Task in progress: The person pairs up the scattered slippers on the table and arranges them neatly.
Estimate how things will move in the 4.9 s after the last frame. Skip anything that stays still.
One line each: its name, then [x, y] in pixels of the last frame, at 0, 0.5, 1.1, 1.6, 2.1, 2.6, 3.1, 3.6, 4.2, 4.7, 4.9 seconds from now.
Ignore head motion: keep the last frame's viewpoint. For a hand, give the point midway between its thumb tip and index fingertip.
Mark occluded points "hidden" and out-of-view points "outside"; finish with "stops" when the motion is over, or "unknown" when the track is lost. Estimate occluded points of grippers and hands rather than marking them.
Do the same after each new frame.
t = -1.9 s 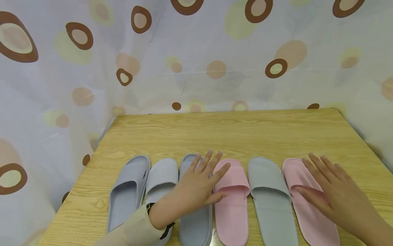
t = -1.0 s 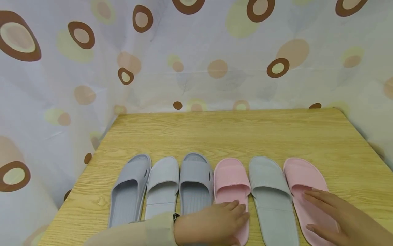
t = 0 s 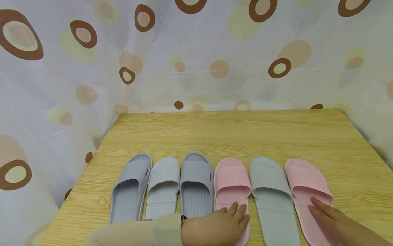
pink slipper: [233, 197] [233, 194] [233, 191] [233, 187] [233, 184] [234, 181] [235, 176] [235, 173] [234, 169] [233, 165] [233, 164]
pink slipper: [313, 197] [312, 197] [312, 196] [311, 192] [309, 190] [309, 188] [309, 185] [309, 182] [307, 179] [307, 176] [306, 175]
left hand: [246, 222] [247, 223] [244, 216] [244, 212] [245, 209] [245, 205] [246, 201] [245, 197] [244, 190] [243, 187] [241, 185]
right hand: [312, 228] [311, 228] [311, 225] [309, 217] [309, 215] [309, 212] [306, 209] [305, 207] [303, 201] [302, 197] [302, 196]

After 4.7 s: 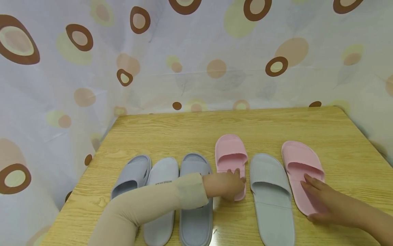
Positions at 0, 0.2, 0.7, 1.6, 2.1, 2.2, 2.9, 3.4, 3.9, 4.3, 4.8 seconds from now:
pink slipper: [232, 165] [232, 164] [232, 161] [232, 154] [233, 152] [233, 151] [234, 146] [237, 142] [240, 138] [242, 137] [244, 133]
pink slipper: [305, 174] [304, 173] [303, 168] [302, 161] [301, 159] [302, 159] [301, 157] [301, 153] [300, 151] [300, 149] [299, 143]
left hand: [242, 186] [240, 184] [239, 180] [238, 172] [237, 173] [238, 173] [239, 167] [243, 161] [248, 158] [248, 155] [249, 152]
right hand: [300, 195] [301, 194] [300, 187] [299, 179] [300, 179] [300, 179] [299, 176] [298, 173] [298, 169] [297, 166] [297, 161]

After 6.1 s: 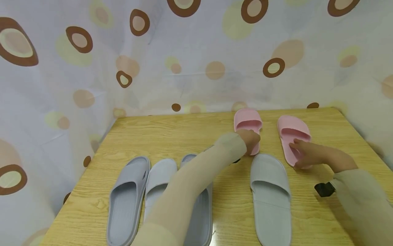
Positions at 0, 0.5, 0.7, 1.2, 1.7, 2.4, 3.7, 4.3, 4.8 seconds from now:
pink slipper: [248, 130] [252, 128] [253, 126] [256, 125] [258, 127] [261, 128] stops
pink slipper: [295, 139] [294, 135] [293, 133] [293, 129] stops
left hand: [253, 146] [254, 145] [254, 144] [259, 143] [265, 143] [269, 144] [274, 142] [262, 137] [256, 129]
right hand: [292, 154] [292, 149] [291, 147] [291, 143] [291, 142] [290, 141] [290, 139] [288, 134] [286, 126]

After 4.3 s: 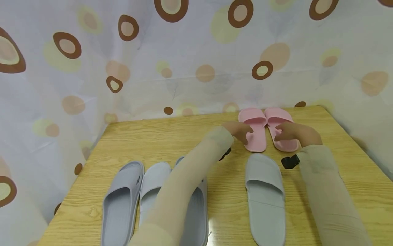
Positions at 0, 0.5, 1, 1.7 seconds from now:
left hand: [253, 138] [246, 130] [231, 125] [215, 129]
right hand: [277, 134] [275, 126] [273, 121] [270, 122]

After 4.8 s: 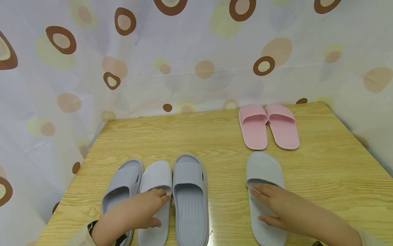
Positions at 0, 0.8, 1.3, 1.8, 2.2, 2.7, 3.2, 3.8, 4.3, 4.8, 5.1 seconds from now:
light gray slipper: [155, 198] [155, 198] [155, 198] [155, 199] [155, 199] [155, 197] [155, 195] [156, 191] [157, 188] [157, 184] [157, 182]
light gray slipper: [266, 193] [267, 193] [267, 193] [266, 193] [263, 193] [257, 191] [252, 189] [249, 186] [248, 183] [245, 180] [243, 178]
left hand: [172, 209] [171, 216] [169, 220] [170, 222] [170, 222] [170, 221] [167, 218] [168, 213] [168, 209] [168, 205] [169, 202]
right hand: [255, 201] [262, 217] [262, 221] [261, 220] [260, 219] [256, 218] [254, 215] [252, 212] [251, 207] [248, 203] [247, 200]

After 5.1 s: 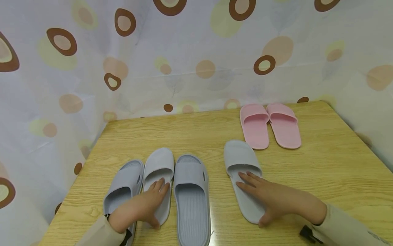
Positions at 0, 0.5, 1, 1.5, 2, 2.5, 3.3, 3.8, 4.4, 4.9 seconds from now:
light gray slipper: [158, 182] [159, 178] [159, 174] [160, 172] [161, 169] [161, 166] [162, 161] [163, 159] [164, 156] [165, 153]
light gray slipper: [244, 178] [242, 174] [240, 172] [238, 168] [236, 165] [235, 159] [233, 153] [232, 150] hidden hidden
left hand: [170, 202] [170, 197] [171, 193] [171, 191] [172, 187] [171, 183] [172, 178] [172, 175] [173, 172] [174, 169]
right hand: [249, 200] [248, 196] [245, 193] [243, 189] [242, 185] [240, 180] [238, 174] [237, 171] unknown

